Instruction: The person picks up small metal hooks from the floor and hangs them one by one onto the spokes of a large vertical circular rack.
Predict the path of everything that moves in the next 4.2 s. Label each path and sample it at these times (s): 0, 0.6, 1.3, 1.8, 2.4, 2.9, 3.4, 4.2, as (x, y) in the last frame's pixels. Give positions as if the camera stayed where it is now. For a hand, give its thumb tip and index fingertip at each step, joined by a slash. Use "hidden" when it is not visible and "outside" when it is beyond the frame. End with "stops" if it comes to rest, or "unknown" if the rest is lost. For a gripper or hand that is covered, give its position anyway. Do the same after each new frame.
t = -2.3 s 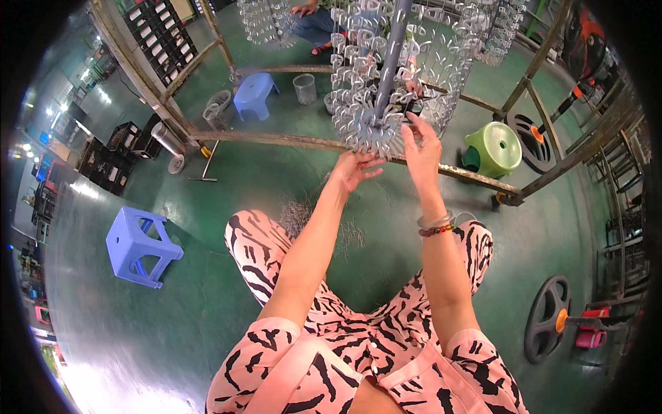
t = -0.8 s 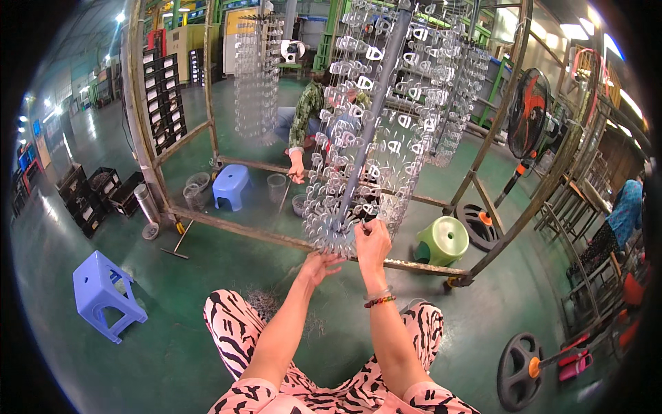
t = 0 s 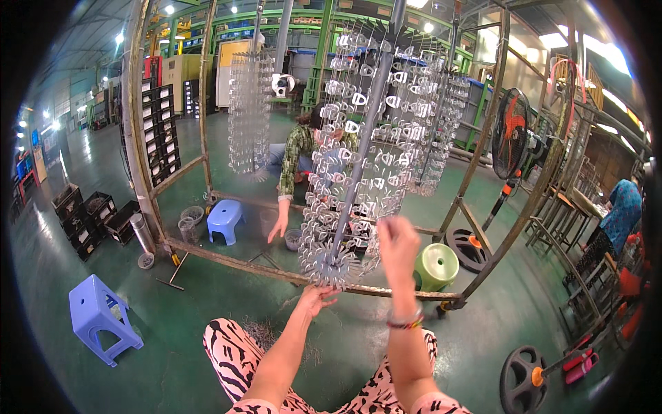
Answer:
vertical spoked rack of metal parts: (366, 143) (367, 146) (369, 146) (374, 146) (364, 176) (361, 178) (355, 192) (352, 209)
right hand: (381, 223)/(385, 224) (393, 129)/(394, 127) (390, 130)/(402, 129) (394, 131)/(405, 134) (403, 161)/(407, 155) (379, 180)/(379, 173) (377, 180)/(379, 175) (384, 186)/(392, 169)

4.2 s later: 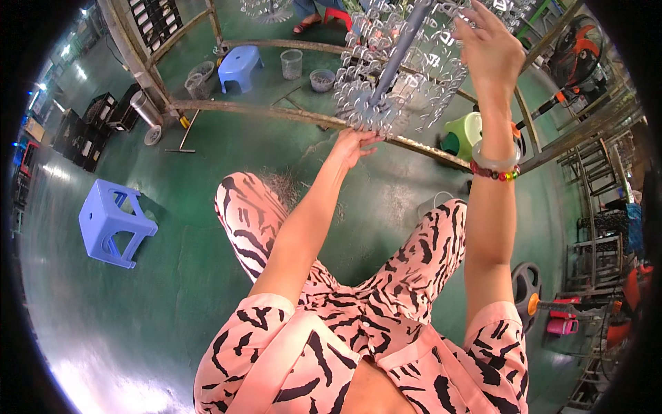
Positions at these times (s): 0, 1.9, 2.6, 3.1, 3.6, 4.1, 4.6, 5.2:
linked strand of metal buckles: hidden (440, 90) (450, 90) (437, 71) (429, 77) (433, 80) (445, 51) (443, 53)
left hand: (372, 133)/(372, 130) (373, 139)/(377, 141) (369, 136)/(371, 138) (382, 157)/(386, 159) (384, 163)/(384, 157) (380, 162)/(380, 157) (385, 157)/(391, 157) (384, 152)/(388, 158)
right hand: (464, 18)/(476, 5) (388, 139)/(393, 144) (390, 146)/(395, 152) (396, 155)/(395, 153) (395, 162)/(389, 149) (398, 155)/(395, 150) (403, 156)/(398, 148) (416, 144)/(416, 131)

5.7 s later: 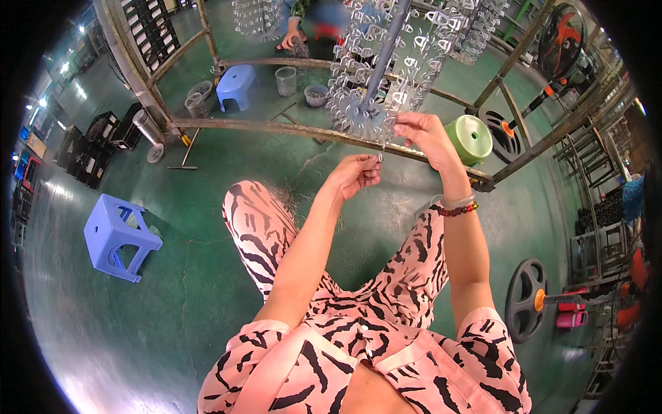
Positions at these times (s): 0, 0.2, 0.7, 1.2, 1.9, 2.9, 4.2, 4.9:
linked strand of metal buckles: (412, 67) (409, 77) (410, 86) (406, 68) (429, 27) (425, 32) (416, 87) (415, 78)
left hand: (375, 155)/(379, 160) (379, 160)/(383, 165) (379, 170)/(383, 174) (372, 173)/(377, 176) (373, 146)/(372, 142) (376, 165)/(377, 157) (383, 163)/(389, 157) (370, 153)/(373, 152)
right hand: (397, 126)/(391, 120) (396, 127)/(392, 126) (391, 151)/(386, 131) (390, 150)/(396, 127) (391, 145)/(410, 120) (388, 146)/(403, 125) (392, 159)/(393, 148) (388, 155)/(389, 153)

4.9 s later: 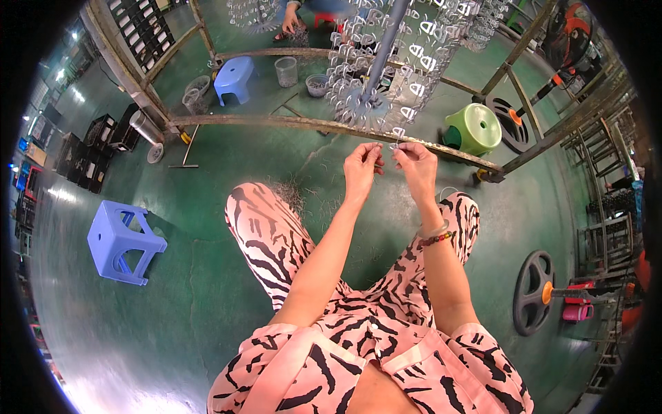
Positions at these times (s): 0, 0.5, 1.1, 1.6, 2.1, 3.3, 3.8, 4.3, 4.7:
vertical spoked rack of metal parts: (390, 36) (390, 36) (390, 36) (390, 36) (390, 36) (372, 47) (387, 26) (391, 28) (380, 58)
linked strand of metal buckles: (424, 67) (426, 38) (422, 58) (426, 72) (432, 72) (415, 70) (423, 64) (428, 63) (424, 80)
left hand: (378, 147)/(381, 147) (379, 136)/(381, 138) (373, 144)/(377, 143) (386, 153)/(388, 151) (387, 157)/(391, 154) (360, 123)/(364, 126) (364, 126)/(367, 129) (365, 129)/(368, 130) (371, 128)/(373, 129)
right hand: (397, 150)/(398, 147) (391, 143)/(392, 139) (391, 146)/(395, 146) (396, 151)/(397, 149) (394, 154)/(396, 152) (377, 124)/(380, 124) (379, 125)/(381, 127) (380, 126)/(385, 125) (390, 131)/(394, 131)

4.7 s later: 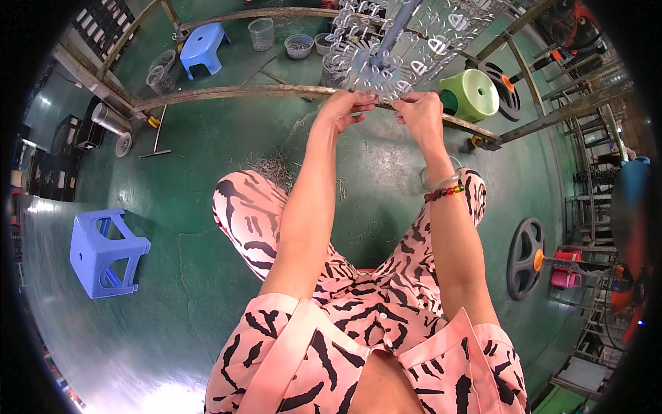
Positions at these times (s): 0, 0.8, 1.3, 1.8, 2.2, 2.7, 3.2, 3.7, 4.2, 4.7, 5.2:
vertical spoked rack of metal parts: (403, 19) (406, 6) (403, 4) outside outside outside outside outside outside outside outside
linked strand of metal buckles: (437, 46) (453, 47) (449, 42) (448, 38) (439, 35) (441, 23) hidden hidden hidden hidden hidden
left hand: (371, 96)/(373, 96) (380, 102)/(382, 101) (378, 101)/(379, 99) (374, 99)/(376, 99) (371, 99)/(372, 99) (367, 102)/(368, 101) (361, 101)/(359, 96) (361, 101)/(357, 94) (356, 103)/(350, 97) (355, 105)/(351, 98) (351, 107)/(349, 98)
right hand: (396, 101)/(400, 100) (396, 98)/(399, 101) (392, 98)/(395, 102) (389, 94)/(392, 99) (395, 96)/(399, 98) (397, 85)/(399, 85) (431, 78)/(433, 73) (424, 62)/(424, 65) (444, 31)/(448, 28) (449, 28)/(447, 30) outside

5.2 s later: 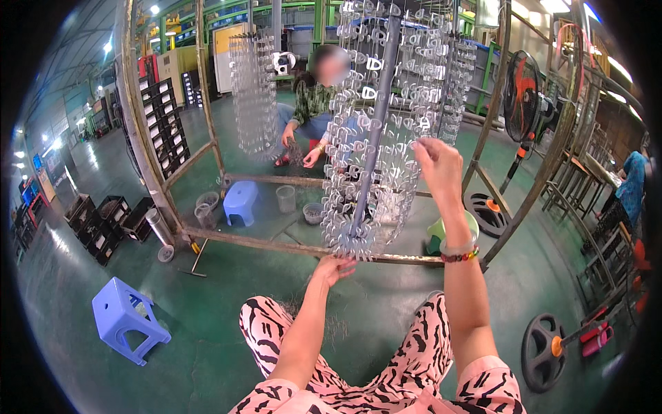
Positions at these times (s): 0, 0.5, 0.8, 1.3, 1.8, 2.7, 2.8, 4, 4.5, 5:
vertical spoked rack of metal parts: (380, 116) (362, 185) (362, 190) (364, 177) (367, 170) (365, 167) (368, 167) (362, 179) (365, 187) (375, 186)
small metal wire hook: hidden hidden hidden hidden (392, 235) (369, 271) (371, 270) (378, 247) hidden hidden
left hand: (347, 260)/(346, 253) (342, 252)/(341, 246) (343, 251)/(342, 246) (343, 250)/(342, 245) (345, 249)/(345, 246) (346, 250)/(346, 248) (347, 250)/(348, 247) (344, 257)/(342, 252) (348, 253)/(348, 249) (349, 245)/(352, 245)
right hand: (416, 147)/(420, 142) (440, 187)/(438, 187) (404, 256)/(401, 248) (386, 242)/(389, 233) (387, 241)/(388, 236) (379, 260)/(379, 257) (381, 260)/(381, 257) (380, 249)/(381, 247) (376, 250)/(378, 246) (381, 253)/(380, 246)

